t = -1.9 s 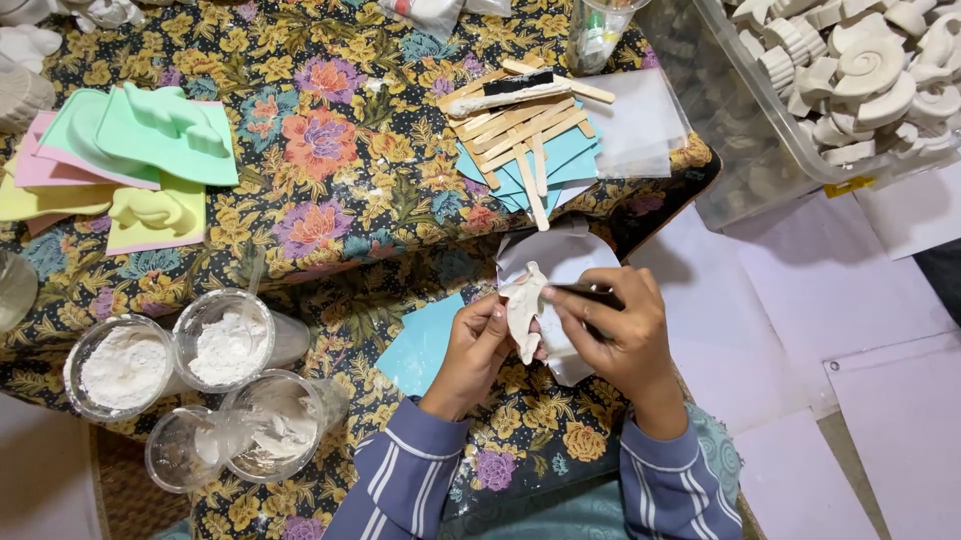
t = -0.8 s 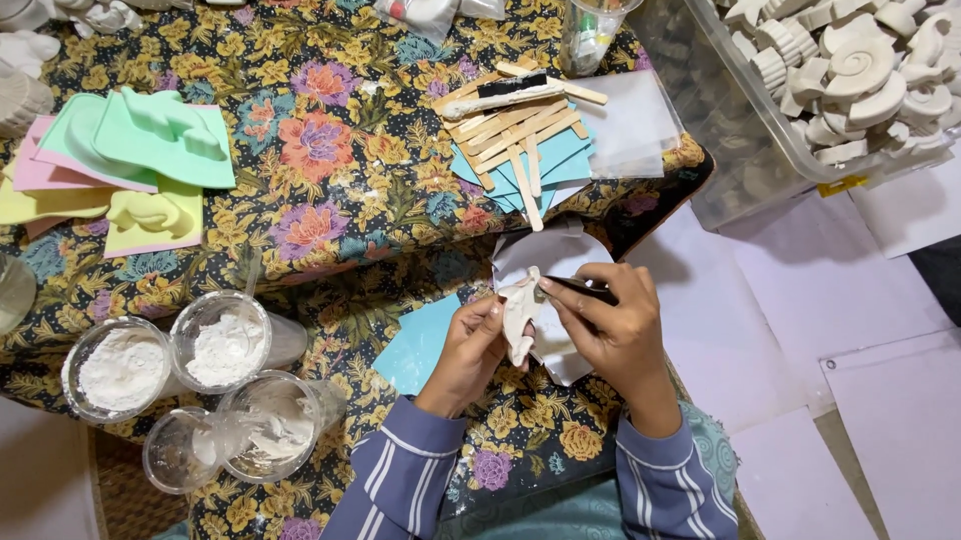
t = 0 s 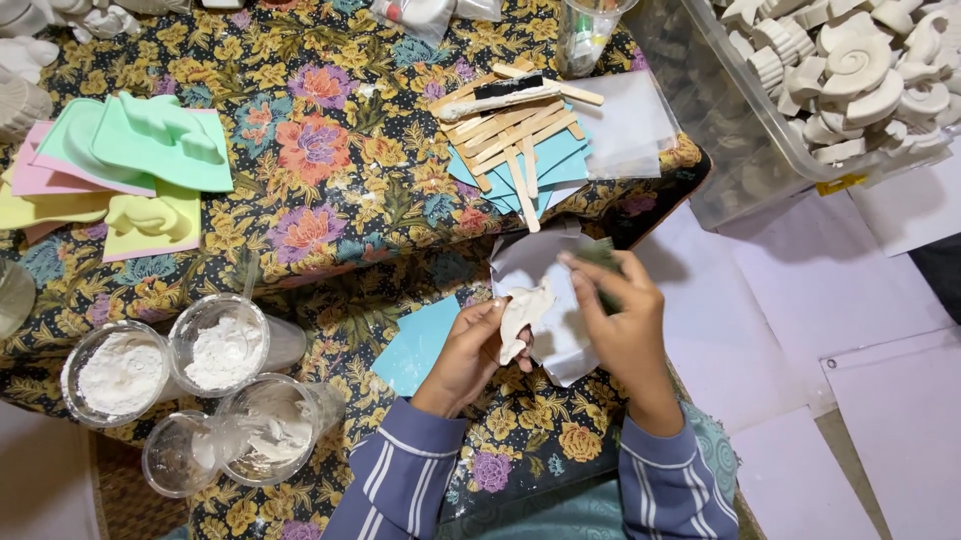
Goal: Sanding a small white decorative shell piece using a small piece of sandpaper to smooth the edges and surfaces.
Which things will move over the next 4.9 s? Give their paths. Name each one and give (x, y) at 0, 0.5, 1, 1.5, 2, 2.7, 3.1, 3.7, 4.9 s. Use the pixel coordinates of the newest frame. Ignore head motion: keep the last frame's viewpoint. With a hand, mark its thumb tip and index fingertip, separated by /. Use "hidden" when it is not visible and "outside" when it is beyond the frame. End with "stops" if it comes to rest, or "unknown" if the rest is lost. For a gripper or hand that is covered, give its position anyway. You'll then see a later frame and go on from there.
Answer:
small white plaster shell piece: (522, 315) (533, 310) (511, 300) (500, 293) (499, 294) (495, 291) (510, 303) stops
dark green sandpaper piece: (596, 272) (587, 284) (577, 291) (583, 300) (567, 299) (559, 298) (568, 294) (567, 293) (564, 287)
left hand: (501, 304)/(530, 318) (511, 323)/(538, 291) (525, 316)/(520, 271) (507, 306)/(510, 269) (509, 306)/(518, 280) (498, 303)/(516, 276) (510, 314)/(528, 296) (513, 314)/(528, 303) (516, 308)/(526, 296)
right hand: (574, 273)/(562, 259) (558, 301)/(570, 248) (554, 304)/(562, 256) (561, 315)/(548, 299) (545, 315)/(532, 306) (540, 313)/(530, 305) (549, 306)/(537, 289) stops

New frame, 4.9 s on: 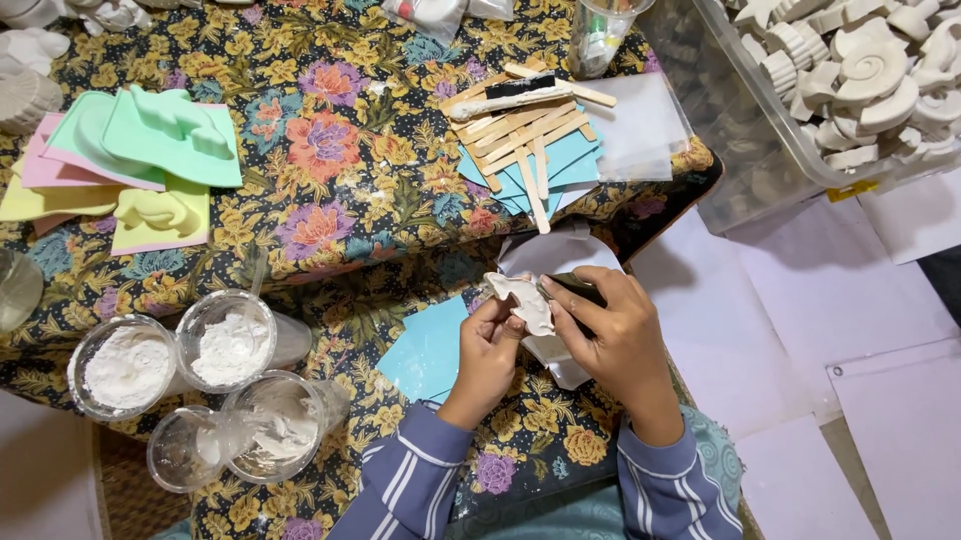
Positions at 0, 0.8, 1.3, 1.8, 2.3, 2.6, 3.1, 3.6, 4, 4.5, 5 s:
small white plaster shell piece: (522, 301) (512, 299) (509, 296) (503, 293) (509, 299) (510, 300) (513, 300) (514, 303) (520, 306) stops
dark green sandpaper piece: (574, 289) (573, 304) (571, 301) (565, 305) (567, 294) (569, 294) (609, 304) (588, 319) (599, 310) (591, 305) (613, 288)
left hand: (523, 310)/(534, 298) (514, 311)/(522, 282) (509, 305)/(523, 284) (500, 305)/(513, 274) (512, 312)/(519, 275) (513, 313)/(518, 281) (531, 320)/(513, 281) (532, 323)/(514, 286) (527, 325)/(519, 287) (532, 328)/(518, 287) (521, 317)/(509, 282)
right hand: (555, 303)/(543, 288) (554, 317)/(540, 306) (548, 312)/(537, 307) (543, 318)/(532, 311) (547, 304)/(535, 290) (550, 301)/(536, 290) (576, 314)/(582, 291) (549, 313)/(583, 316) (556, 314)/(587, 308) (555, 332)/(568, 293) (593, 292)/(617, 251)

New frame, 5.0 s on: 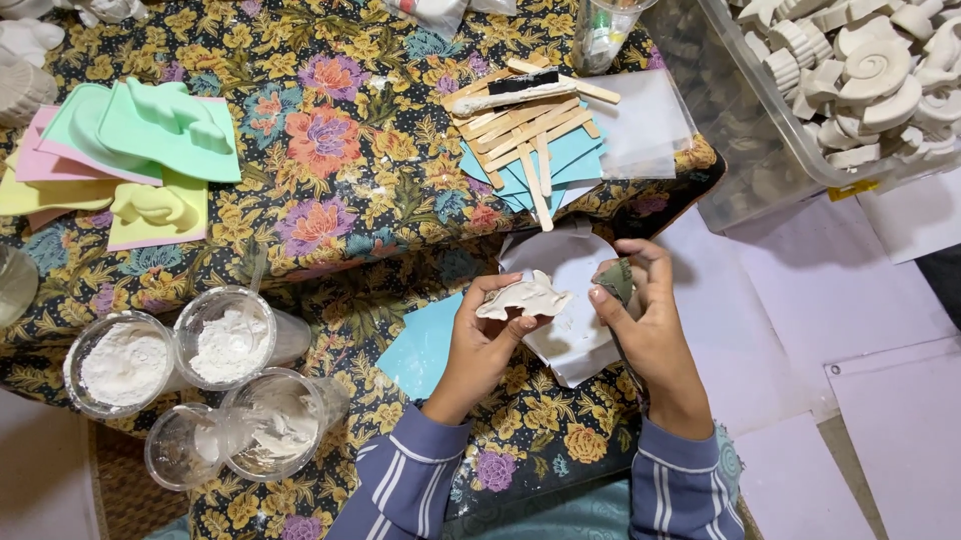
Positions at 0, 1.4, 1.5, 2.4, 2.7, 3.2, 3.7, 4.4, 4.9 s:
small white plaster shell piece: (526, 299) (509, 305) (512, 305) (519, 314) (524, 318) (521, 317) (502, 293) stops
dark green sandpaper piece: (616, 285) (572, 291) (572, 292) (568, 287) (569, 286) (567, 287) (598, 281) (562, 292) (568, 291)
left hand: (524, 313)/(511, 279) (527, 314)/(496, 299) (528, 315)/(497, 301) (538, 321)/(509, 310) (546, 327)/(520, 311) (542, 323)/(517, 310) (503, 309)/(494, 277) (509, 305)/(496, 272) (509, 310)/(490, 284)
right hand: (595, 289)/(620, 248) (558, 290)/(546, 285) (557, 288)/(550, 283) (559, 291)/(551, 283) (558, 288)/(552, 279) (557, 293)/(550, 284) (581, 281)/(567, 276) (545, 297)/(531, 288) (548, 294)/(539, 286)

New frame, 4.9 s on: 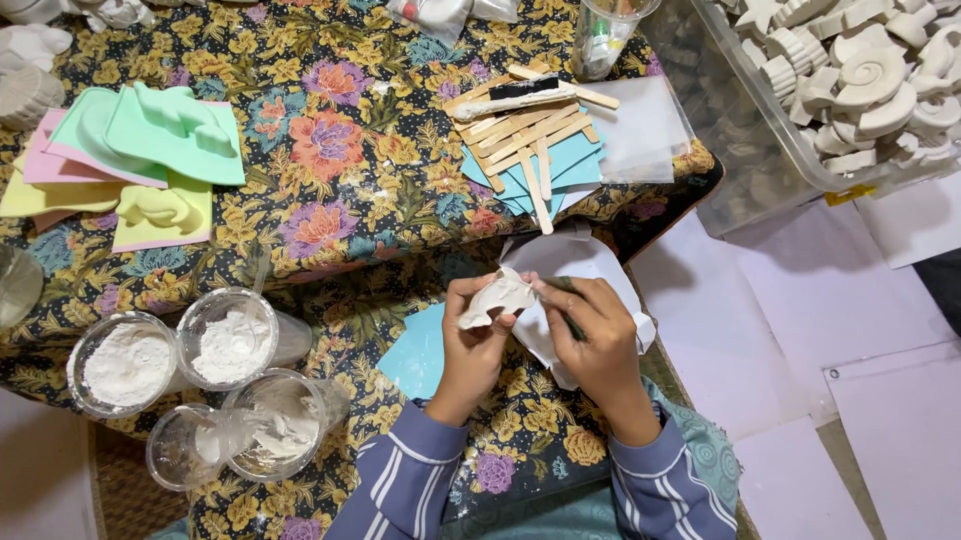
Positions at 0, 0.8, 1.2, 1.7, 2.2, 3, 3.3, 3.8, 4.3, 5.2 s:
small white plaster shell piece: (500, 297) (508, 296) (509, 296) (510, 296) (523, 303) (533, 308) (534, 309) (535, 310) (552, 322) (525, 305)
dark green sandpaper piece: (566, 294) (587, 283) (584, 293) (601, 281) (570, 290) (570, 290) (571, 289) (570, 289) (570, 283) (553, 294)
left hand: (508, 313)/(489, 287) (509, 310)/(501, 278) (518, 311)/(516, 276) (507, 313)/(509, 273) (504, 304)/(532, 280) (516, 306)/(549, 282) (517, 312)/(551, 291) (518, 308)/(551, 286) (535, 321)/(565, 295) (514, 303)/(529, 281)
right hand: (546, 297)/(537, 289) (570, 282)/(560, 277) (547, 310)/(563, 275) (580, 279)/(584, 265) (560, 303)/(544, 298) (569, 295)/(553, 301) (570, 292)/(554, 303) (571, 292)/(554, 305) (574, 288)/(554, 295) (544, 302)/(535, 297)

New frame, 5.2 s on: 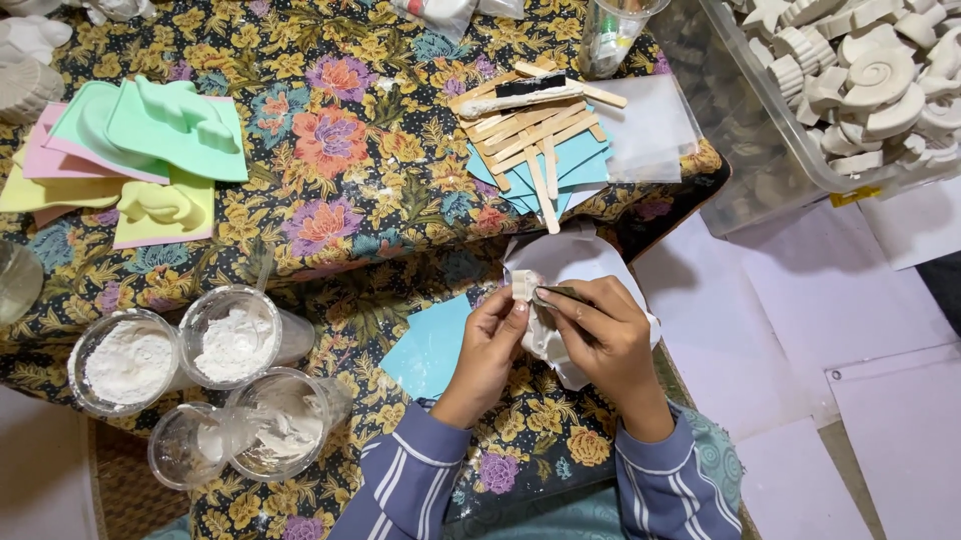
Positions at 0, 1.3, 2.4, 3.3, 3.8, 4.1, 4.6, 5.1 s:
small white plaster shell piece: (530, 305) (529, 324) (522, 319) (524, 321) (540, 315) (542, 325) (541, 324) (519, 320)
dark green sandpaper piece: (560, 294) (561, 306) (555, 312) (560, 300) (605, 295) (598, 300) (602, 296) (646, 324)
left hand: (520, 302)/(534, 280) (520, 303)/(548, 301) (511, 298)/(537, 307) (520, 303)/(547, 308) (529, 308)/(546, 290) (531, 310)/(542, 300) (527, 305)/(540, 299) (502, 296)/(516, 293)
right hand: (551, 302)/(542, 297) (567, 301)/(550, 314) (569, 306)/(547, 320) (564, 298)/(548, 308) (606, 280)/(616, 244) (560, 317)/(583, 253) (569, 293)/(581, 257) (619, 328)/(608, 289)

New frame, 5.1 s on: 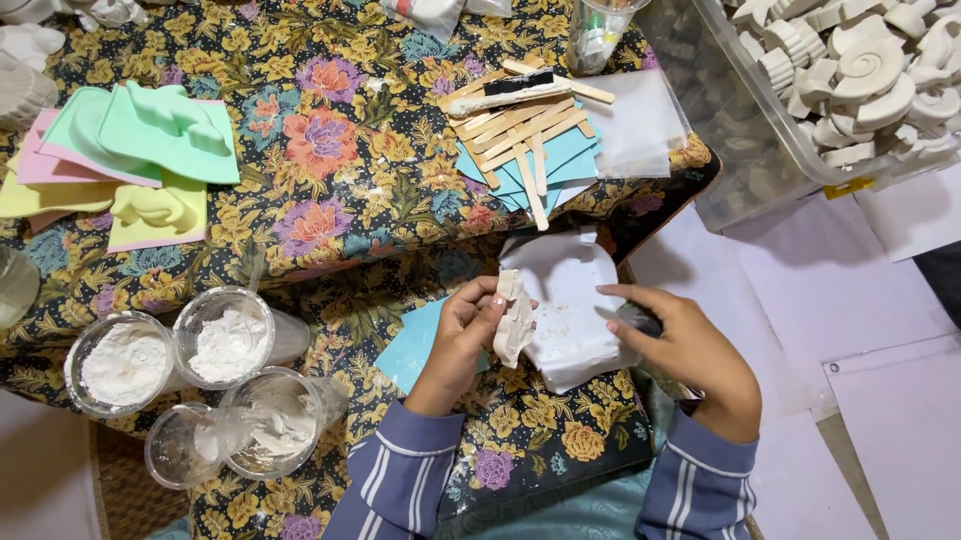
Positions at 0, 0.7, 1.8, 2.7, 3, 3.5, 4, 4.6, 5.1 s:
small white plaster shell piece: (512, 316) (545, 313) (527, 298) (527, 298) (522, 288) (526, 296) (525, 296) (526, 297) (532, 300)
dark green sandpaper piece: (638, 318) (593, 304) (605, 304) (615, 284) (586, 286) (562, 295) stops
white paper dust tray: (571, 309) (542, 322) stops
left hand: (495, 294)/(510, 290) (544, 328)/(541, 293) (544, 336)/(524, 271) (534, 337)/(522, 280) (534, 324)/(516, 267) (541, 326)/(523, 278) (536, 327)/(522, 279) (539, 327)/(525, 276) (543, 333)/(530, 281)
right hand: (611, 323)/(600, 285) (552, 310)/(556, 301) (561, 299)/(583, 293) (585, 274)/(626, 260) (568, 287)/(564, 276) (542, 303)/(533, 295) (551, 296)/(542, 289) (549, 298)/(540, 293) (547, 302)/(539, 299)

